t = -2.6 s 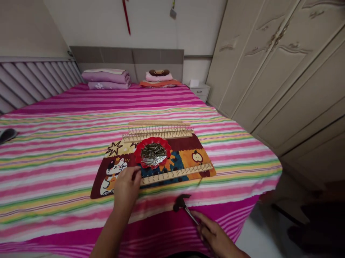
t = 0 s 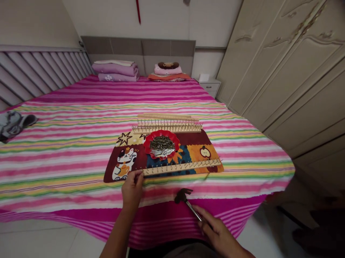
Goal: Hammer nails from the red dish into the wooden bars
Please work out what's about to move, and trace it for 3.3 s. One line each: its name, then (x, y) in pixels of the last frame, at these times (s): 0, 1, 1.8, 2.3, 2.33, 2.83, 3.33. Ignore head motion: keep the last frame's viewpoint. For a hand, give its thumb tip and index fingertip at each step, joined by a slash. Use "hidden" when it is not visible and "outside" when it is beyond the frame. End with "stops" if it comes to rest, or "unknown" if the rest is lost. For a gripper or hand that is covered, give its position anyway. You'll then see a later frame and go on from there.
claw hammer with metal shaft: (190, 206) (162, 180) (194, 203) stops
left hand: (143, 173)/(142, 173) (142, 174)/(143, 173) (154, 152)/(156, 153) (158, 153)/(158, 155) (158, 153)/(158, 154) (158, 146)/(155, 146) (157, 147)/(158, 147)
right hand: (198, 219)/(189, 204) (170, 193)/(159, 175) (202, 215)/(193, 203) (203, 217)/(193, 203) (203, 217)/(193, 203) (201, 215)/(193, 203) (201, 214)/(193, 203)

